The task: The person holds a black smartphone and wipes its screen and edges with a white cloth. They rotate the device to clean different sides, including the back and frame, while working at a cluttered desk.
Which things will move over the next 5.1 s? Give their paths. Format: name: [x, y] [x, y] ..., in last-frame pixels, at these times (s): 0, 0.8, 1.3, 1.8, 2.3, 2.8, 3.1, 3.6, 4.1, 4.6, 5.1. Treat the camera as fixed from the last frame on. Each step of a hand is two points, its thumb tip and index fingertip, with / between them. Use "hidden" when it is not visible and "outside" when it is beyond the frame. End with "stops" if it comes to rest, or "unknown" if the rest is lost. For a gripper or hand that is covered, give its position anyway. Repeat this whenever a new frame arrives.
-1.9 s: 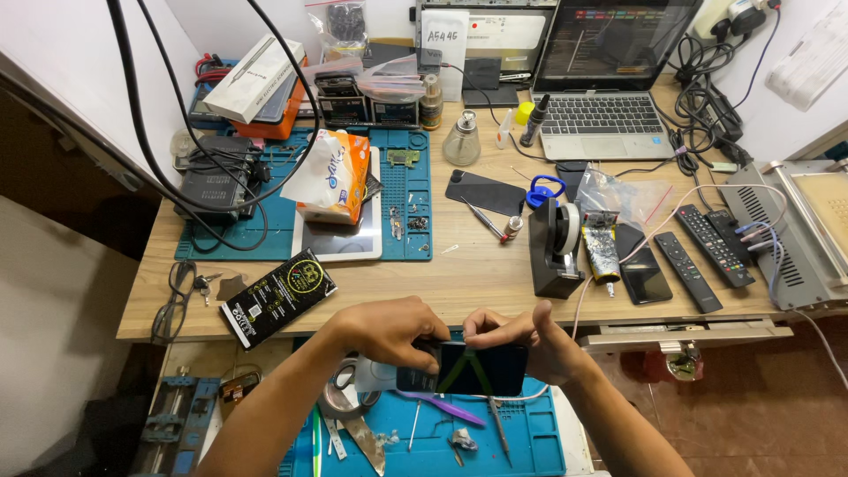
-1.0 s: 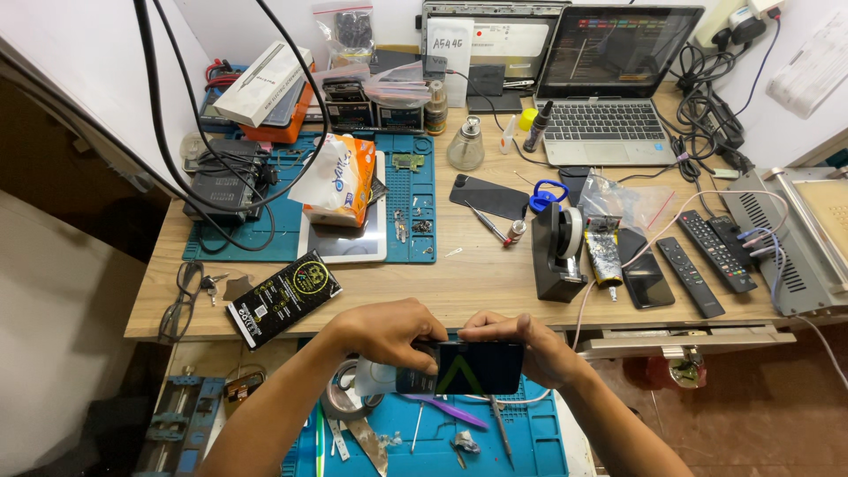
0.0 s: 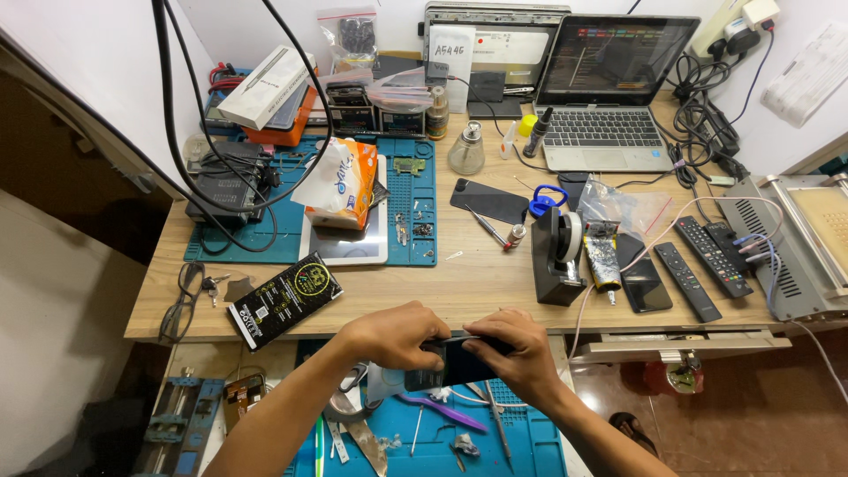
black smartphone: [458, 362] [458, 371] [453, 370] [452, 369] [455, 341] [457, 342] [436, 277] [432, 262] [378, 281] [368, 295] [358, 314]
clear plastic backing film: [396, 378] [392, 381] [392, 382] [384, 388] [399, 373] [414, 357] [424, 347] [446, 334] [445, 363] [450, 396] [436, 386]
left hand: [438, 365]/[434, 359] [437, 372]/[433, 365] [440, 372]/[432, 365] [431, 367]/[432, 367] [433, 344]/[431, 353] [432, 337]/[437, 340] [430, 305]/[433, 294] [429, 306]/[432, 280] [329, 283]/[378, 247] [321, 305]/[360, 261] [315, 329]/[345, 280]
right hand: [463, 345]/[465, 330] [475, 336]/[469, 310] [466, 360]/[462, 341] [463, 348]/[468, 352] [461, 335]/[463, 344] [462, 326]/[449, 272] [497, 313]/[472, 283] [448, 307]/[451, 297] [450, 361]/[453, 318] [458, 400]/[469, 369] [431, 382]/[456, 370]

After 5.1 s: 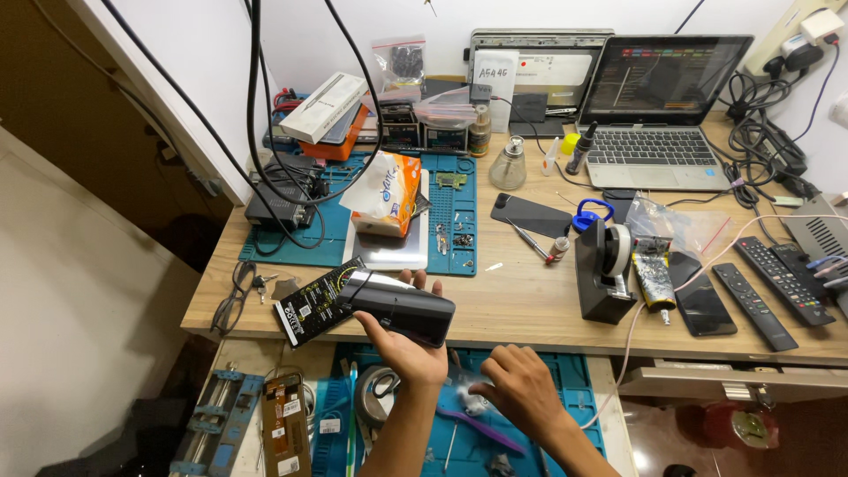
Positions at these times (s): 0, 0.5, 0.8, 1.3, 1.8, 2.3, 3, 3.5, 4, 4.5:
black smartphone: [398, 307] [401, 312] [407, 314] [403, 315] [412, 314] [410, 314] [425, 317] [430, 317] [430, 313] [437, 316]
left hand: [356, 317]/[387, 276] [364, 323]/[389, 283] [369, 324]/[401, 283] [371, 323]/[398, 286] [381, 320]/[419, 288] [378, 321]/[415, 287] [380, 317]/[418, 283] [385, 311]/[427, 283] [380, 307]/[429, 278] [390, 312]/[442, 284]
right hand: [467, 391]/[493, 378] [484, 362]/[477, 346] [485, 354]/[475, 315] [473, 370]/[452, 341] [478, 353]/[471, 325] [471, 352]/[466, 329] [497, 329]/[503, 335] [502, 346]/[480, 315] [515, 334]/[491, 332] [492, 336]/[486, 334]

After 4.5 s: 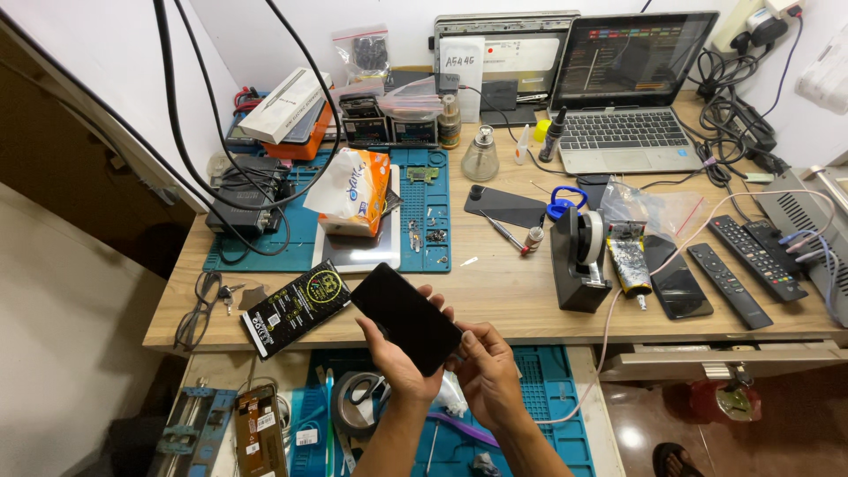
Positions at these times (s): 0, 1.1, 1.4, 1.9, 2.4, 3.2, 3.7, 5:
black smartphone: [407, 318] [405, 314] [408, 314] [414, 315] [412, 316] [395, 316] [389, 323] [379, 324]
left hand: [357, 317]/[411, 284] [345, 307]/[412, 278] [351, 302]/[415, 279] [357, 303]/[424, 280] [356, 304]/[421, 279] [339, 318]/[397, 284] [344, 330]/[387, 290] [337, 332]/[386, 296]
right hand: [466, 335]/[459, 333] [474, 339]/[472, 349] [456, 351]/[455, 321] [446, 352]/[450, 354] [458, 348]/[460, 349] [453, 349]/[458, 319] [450, 366]/[447, 326] [449, 364]/[428, 340]

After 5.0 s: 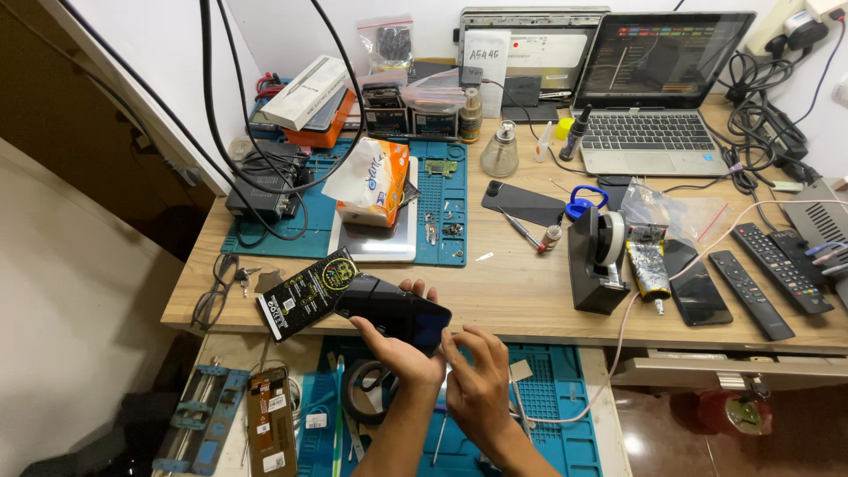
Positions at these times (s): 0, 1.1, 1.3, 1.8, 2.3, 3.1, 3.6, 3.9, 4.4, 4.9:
black smartphone: [394, 314] [414, 317] [412, 316] [427, 317] [472, 344] [473, 350] [470, 349] [470, 353] [470, 357] [475, 362]
left hand: [353, 320]/[402, 287] [367, 316]/[418, 288] [364, 318]/[412, 284] [402, 354]/[417, 287] [397, 308]/[476, 322] [414, 306]/[481, 308] [405, 310]/[475, 313] [405, 312]/[478, 317] [404, 317]/[475, 317] [404, 330]/[475, 316]
right hand: [462, 358]/[443, 333] [473, 322]/[471, 328] [502, 313]/[489, 344] [469, 344]/[484, 298] [521, 334]/[518, 293] [532, 313]/[513, 300] [498, 337]/[509, 297] [520, 321]/[512, 303] [523, 328]/[511, 307] [546, 314]/[515, 310]

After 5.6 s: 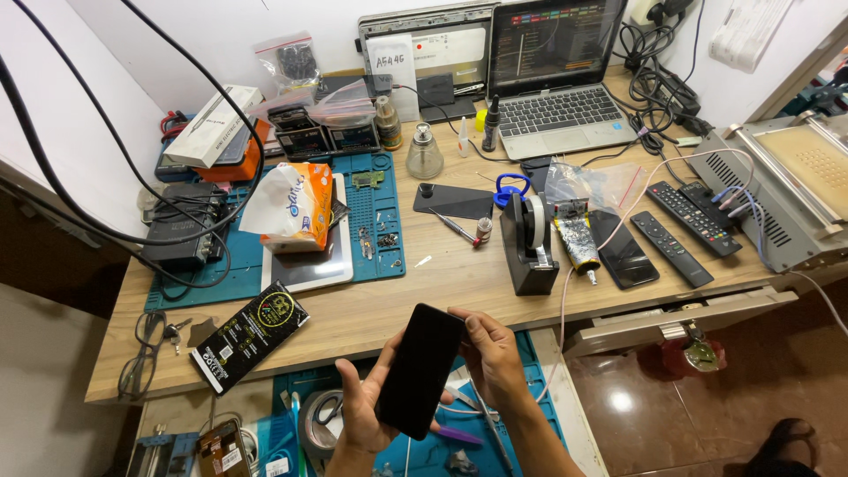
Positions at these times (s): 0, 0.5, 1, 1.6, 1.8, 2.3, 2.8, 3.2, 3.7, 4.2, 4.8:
black smartphone: [419, 371] [414, 369] [416, 376] [418, 386] [420, 386] [418, 385] [405, 367] [407, 354] [371, 312] [359, 325] [367, 327]
left hand: [340, 363]/[414, 326] [332, 365]/[407, 325] [334, 365]/[411, 332] [346, 384]/[417, 346] [347, 385]/[418, 345] [340, 380]/[417, 343] [319, 348]/[404, 322] [315, 317]/[384, 337] [319, 340]/[337, 282] [298, 337]/[331, 302] [306, 339]/[338, 303]
right hand: [470, 319]/[450, 312] [445, 352]/[445, 305] [466, 332]/[452, 325] [454, 338]/[471, 345] [451, 331]/[474, 345] [461, 343]/[461, 347] [472, 330]/[455, 308] [458, 337]/[456, 315] [426, 323]/[434, 319] [417, 349]/[418, 327] [403, 342]/[416, 304]

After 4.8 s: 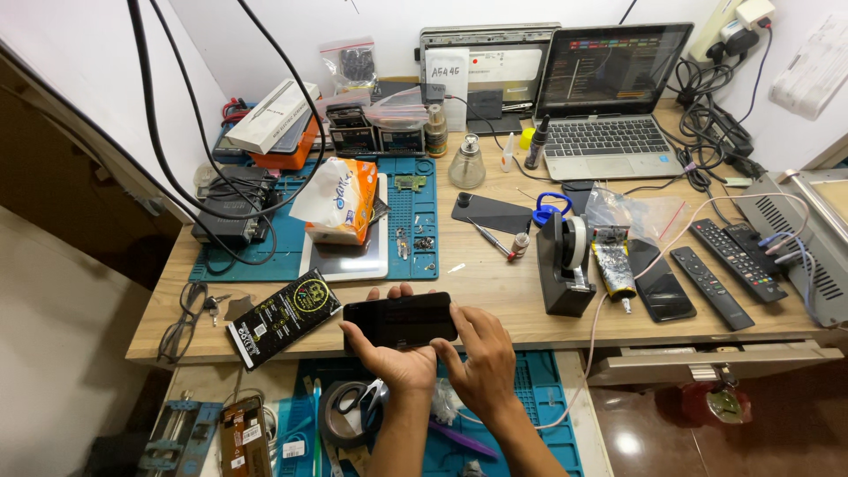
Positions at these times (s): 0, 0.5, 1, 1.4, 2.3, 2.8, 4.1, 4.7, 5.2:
left hand: [343, 325]/[374, 295] [331, 324]/[364, 292] [342, 325]/[375, 296] [324, 325]/[358, 293] [330, 326]/[367, 298] [319, 329]/[360, 297] [324, 330]/[364, 297] stops
right hand: [437, 340]/[451, 305] [429, 364]/[446, 323] [437, 348]/[452, 301] [433, 366]/[453, 345] [443, 342]/[445, 346] [441, 351]/[452, 369] [427, 373]/[442, 347] [437, 390]/[457, 393] [426, 378]/[449, 383]

